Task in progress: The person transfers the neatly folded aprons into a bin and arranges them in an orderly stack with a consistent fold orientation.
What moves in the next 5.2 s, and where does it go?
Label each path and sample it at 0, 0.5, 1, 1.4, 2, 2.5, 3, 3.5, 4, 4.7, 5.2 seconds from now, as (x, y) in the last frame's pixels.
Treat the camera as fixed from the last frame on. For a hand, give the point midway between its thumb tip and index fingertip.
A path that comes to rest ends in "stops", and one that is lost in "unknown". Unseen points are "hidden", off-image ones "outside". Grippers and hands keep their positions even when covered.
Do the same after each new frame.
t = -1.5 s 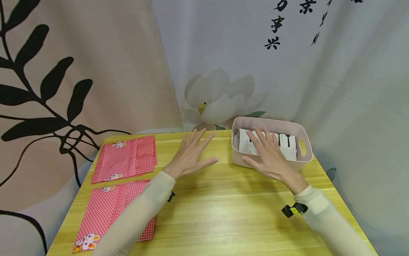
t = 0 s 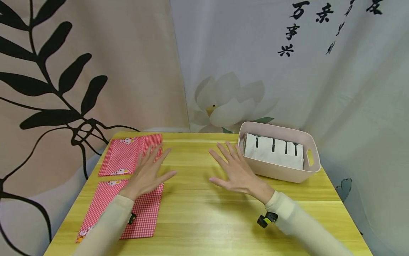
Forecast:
folded red gingham apron: (121, 208) (121, 208) (121, 208) (121, 208) (121, 208) (121, 208) (121, 208) (122, 208) (129, 208) (139, 207) (154, 197)
left hand: (169, 159) (155, 167) unknown
right hand: (206, 164) (190, 172) (176, 178) (166, 184) (154, 190) unknown

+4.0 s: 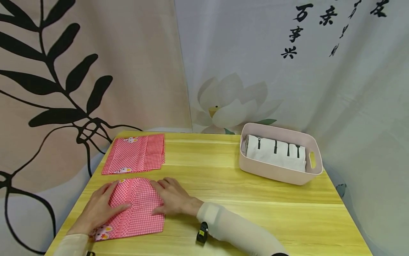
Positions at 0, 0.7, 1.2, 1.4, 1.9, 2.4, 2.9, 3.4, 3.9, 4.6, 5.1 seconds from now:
folded red gingham apron: (131, 206) (141, 205) (155, 196) (163, 193) (180, 188) (188, 181) (195, 175) (202, 170) (213, 164) (231, 154) (245, 149)
left hand: (120, 191) (125, 188) (137, 181) (144, 178) (161, 179) (168, 175) (174, 168) (180, 163) (191, 157) (207, 146) (220, 140)
right hand: (147, 196) (156, 189) (172, 181) (181, 178) (197, 172) (205, 167) (213, 162) (222, 159) (234, 156) (253, 150) (268, 147)

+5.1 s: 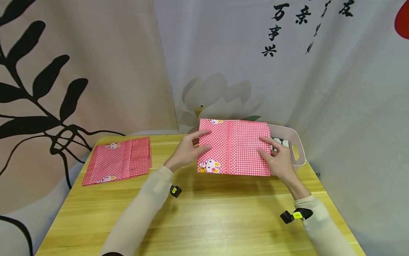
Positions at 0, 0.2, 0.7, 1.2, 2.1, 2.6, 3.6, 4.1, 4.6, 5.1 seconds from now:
folded red gingham apron: (233, 146) (238, 145) (248, 143) (258, 138) (266, 135) (264, 137) (263, 142) (263, 144) stops
left hand: (208, 139) (213, 137) (224, 133) (233, 128) (241, 124) (240, 126) (239, 136) (242, 136) stops
right hand: (255, 143) (259, 142) (270, 140) (279, 135) (286, 131) (283, 134) (280, 142) (281, 139) (276, 136) (274, 135)

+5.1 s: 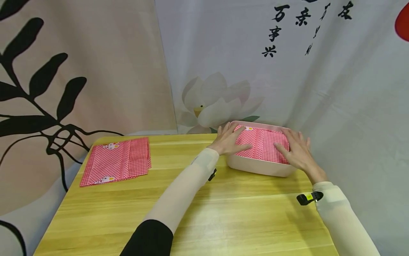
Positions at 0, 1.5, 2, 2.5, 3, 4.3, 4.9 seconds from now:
left hand: (244, 136) (224, 140) (214, 143) (205, 145) (198, 146) (166, 155) (150, 158)
right hand: (273, 135) (248, 141) (237, 142) (225, 143) (213, 146) (186, 155) unknown

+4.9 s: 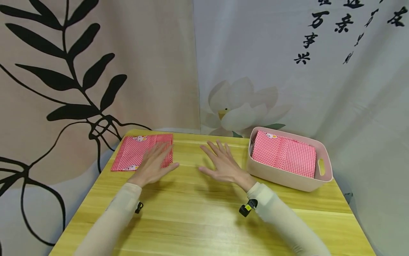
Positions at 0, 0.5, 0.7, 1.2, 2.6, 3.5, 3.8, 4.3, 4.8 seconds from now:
folded red gingham apron: (143, 152) (143, 152) (143, 152) (143, 152) (143, 152) (146, 152) (147, 152) (152, 154) (153, 156)
left hand: (172, 154) (160, 154) (156, 155) (148, 152) (138, 147) (131, 151) (132, 153) (137, 154) (139, 156)

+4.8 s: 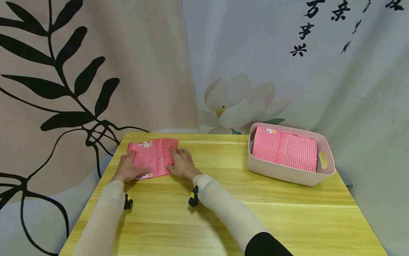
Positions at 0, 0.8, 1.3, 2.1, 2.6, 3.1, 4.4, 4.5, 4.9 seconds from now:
folded red gingham apron: (152, 159) (160, 161) (166, 162) (177, 164) (179, 164) (183, 165) (210, 155) (213, 154) (227, 147)
left hand: (138, 159) (145, 162) (150, 163) (162, 165) (165, 166) (166, 165) (189, 152) (191, 151) (204, 143)
right hand: (164, 156) (177, 153) (181, 153) (191, 156) (191, 155) (191, 156) (223, 148) (226, 148) (240, 141)

